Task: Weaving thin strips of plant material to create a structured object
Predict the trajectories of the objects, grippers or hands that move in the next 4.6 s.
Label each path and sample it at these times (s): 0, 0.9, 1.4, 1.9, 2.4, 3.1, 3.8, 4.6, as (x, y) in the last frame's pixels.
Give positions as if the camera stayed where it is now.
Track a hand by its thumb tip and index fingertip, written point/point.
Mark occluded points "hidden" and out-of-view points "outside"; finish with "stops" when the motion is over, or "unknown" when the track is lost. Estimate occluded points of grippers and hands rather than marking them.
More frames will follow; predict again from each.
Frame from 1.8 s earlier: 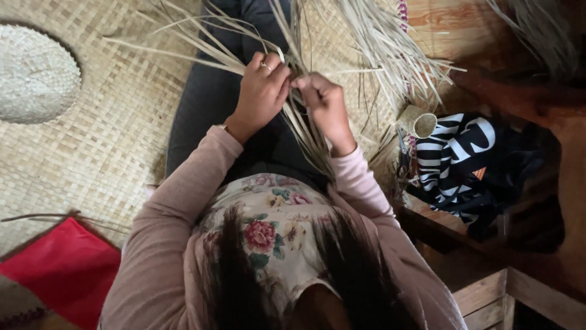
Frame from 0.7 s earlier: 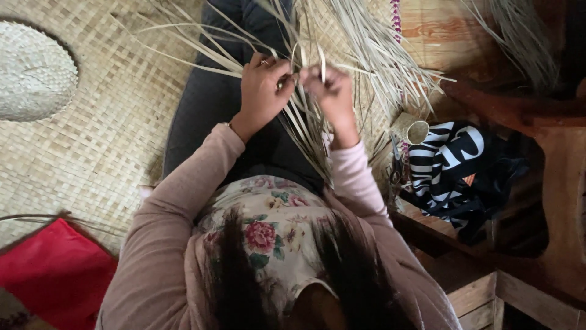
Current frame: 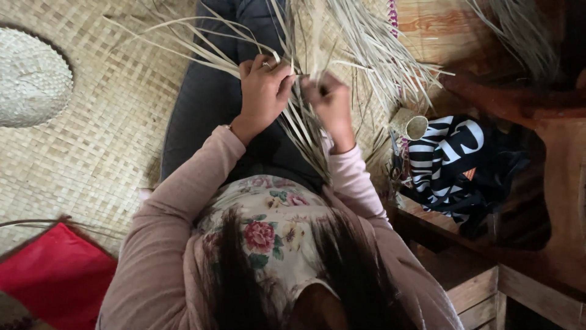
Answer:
left hand: (291, 77)/(291, 74) (298, 83)/(291, 81) (297, 81)/(289, 81) (301, 86)/(290, 82) (309, 71)/(299, 71) (301, 83)/(299, 77) (303, 84)/(296, 77) (308, 70)/(297, 75)
right hand: (303, 82)/(308, 90) (311, 49)/(312, 45) (299, 65)/(300, 58) (305, 88)/(305, 90) (333, 79)/(333, 80) (318, 79)/(319, 66) (302, 98)/(299, 99) (391, 56)/outside

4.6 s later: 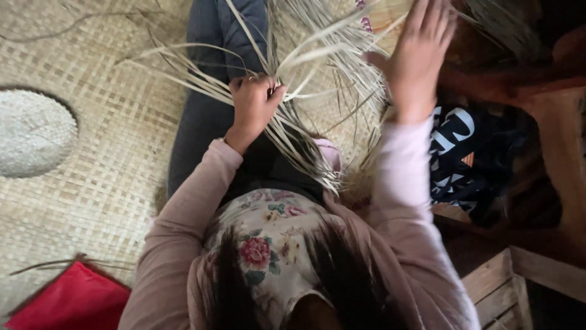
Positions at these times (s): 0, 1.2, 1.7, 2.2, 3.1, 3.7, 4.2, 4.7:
partly woven bundle of pale leaf strips: (273, 93) (263, 107) (261, 114) (259, 108) (261, 114) (253, 111) (251, 109) (245, 110)
right hand: (359, 61)/outside (276, 132)/(290, 106) (269, 151)/(296, 113) (275, 144)/(296, 113) (282, 149)/(289, 126) (255, 105)/(257, 104) unknown

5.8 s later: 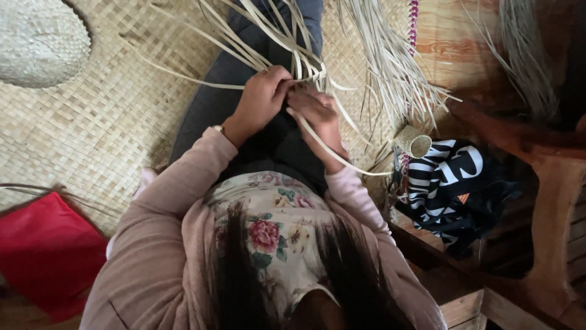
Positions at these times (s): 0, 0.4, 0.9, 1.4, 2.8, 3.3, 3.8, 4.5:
left hand: (292, 83)/(289, 82) (302, 83)/(297, 89) (305, 87)/(298, 87) (305, 87)/(307, 78) (305, 92)/(307, 82) (309, 78)/(299, 82) (314, 78)/(298, 80) (303, 53)/(295, 61)
right hand: (293, 106)/(290, 106) (296, 96)/(308, 106) (315, 81)/(306, 84) (307, 68)/(310, 66) (321, 85)/(314, 81) (399, 46)/(441, 14) (306, 97)/(335, 82) (300, 121)/(323, 107)

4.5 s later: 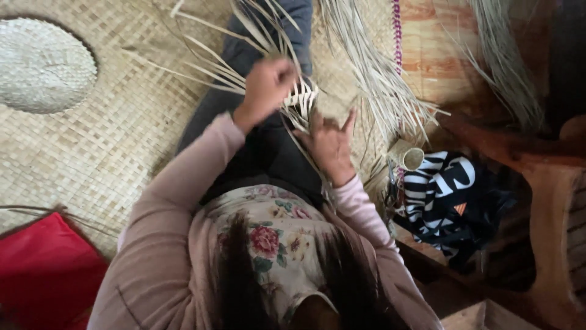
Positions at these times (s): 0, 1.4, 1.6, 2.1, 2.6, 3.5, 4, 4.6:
partly woven bundle of pale leaf strips: (300, 95) (292, 100) (289, 100) (293, 96) (293, 102) (286, 95) stops
left hand: (295, 71)/(288, 78) (280, 102)/(283, 95) (274, 99)/(275, 92) (271, 102)/(279, 95) (277, 111)/(276, 103) (250, 28)/(247, 20) (253, 63)/(253, 40) (248, 68)/(246, 46)
right hand: (295, 134)/(316, 120) (275, 131)/(305, 100) (267, 153)/(306, 106) (287, 141)/(309, 112) (286, 147)/(308, 119) (335, 138)/(344, 105) (351, 99)/(357, 92) (346, 101)/(349, 100)

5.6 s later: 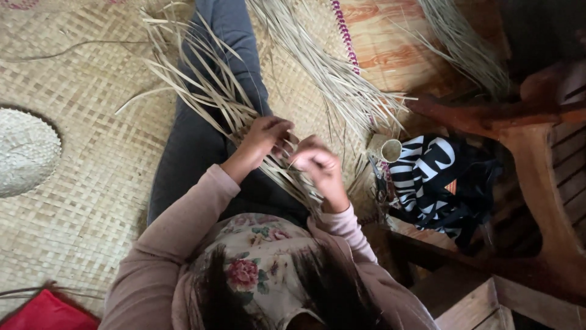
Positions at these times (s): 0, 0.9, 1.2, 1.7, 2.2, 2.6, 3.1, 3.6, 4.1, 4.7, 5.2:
single long pale leaf strip: hidden hidden hidden hidden (360, 132) (313, 164) (329, 156) (306, 149) (314, 160) (290, 173) (280, 158)
left hand: (290, 125)/(290, 128) (296, 163)/(306, 155) (280, 159)/(290, 149) (273, 160)/(287, 149) (295, 159)/(305, 157) (306, 131)/(308, 126) (281, 176)/(291, 164) (231, 187)/(232, 197) (228, 205)/(224, 222) (177, 208)/(184, 219) (231, 206)/(229, 209)
right hand: (296, 159)/(292, 157) (310, 114)/(309, 107) (314, 90)/(321, 79) (344, 112)/(349, 109) (355, 123)/(350, 115) (329, 199)/(326, 206) (344, 121)/(341, 122) (363, 118)/(361, 116) (385, 122)/(369, 119) (404, 126)/(407, 133) (483, 98)/(516, 106)

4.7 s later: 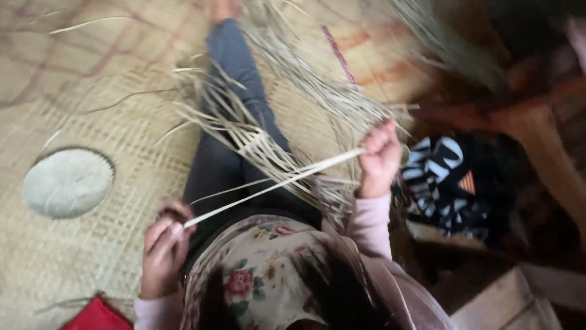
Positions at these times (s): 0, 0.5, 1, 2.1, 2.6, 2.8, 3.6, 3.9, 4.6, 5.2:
single long pale leaf strip: (284, 182) (264, 166) (267, 199) hidden (196, 135) (211, 114) (228, 150) (229, 152) (232, 147) (234, 143)
left hand: (182, 224)/(189, 234) (223, 213)/(221, 216) (259, 215)/(267, 205) (166, 161)/(180, 159) (201, 165)/(209, 165) (208, 161)/(211, 155) (233, 147)/(233, 150) (233, 149)/(226, 152) (231, 148)/(232, 150) (242, 151)/(240, 147)
right hand: (391, 126)/(394, 131) (441, 82)/(473, 83) (276, 203)/(268, 202) (192, 157)/(194, 164) (190, 147)/(181, 157) (197, 124)/(194, 133) (234, 144)/(234, 142) (235, 146)/(235, 142) (241, 142)/(237, 138) (240, 141)/(238, 136)

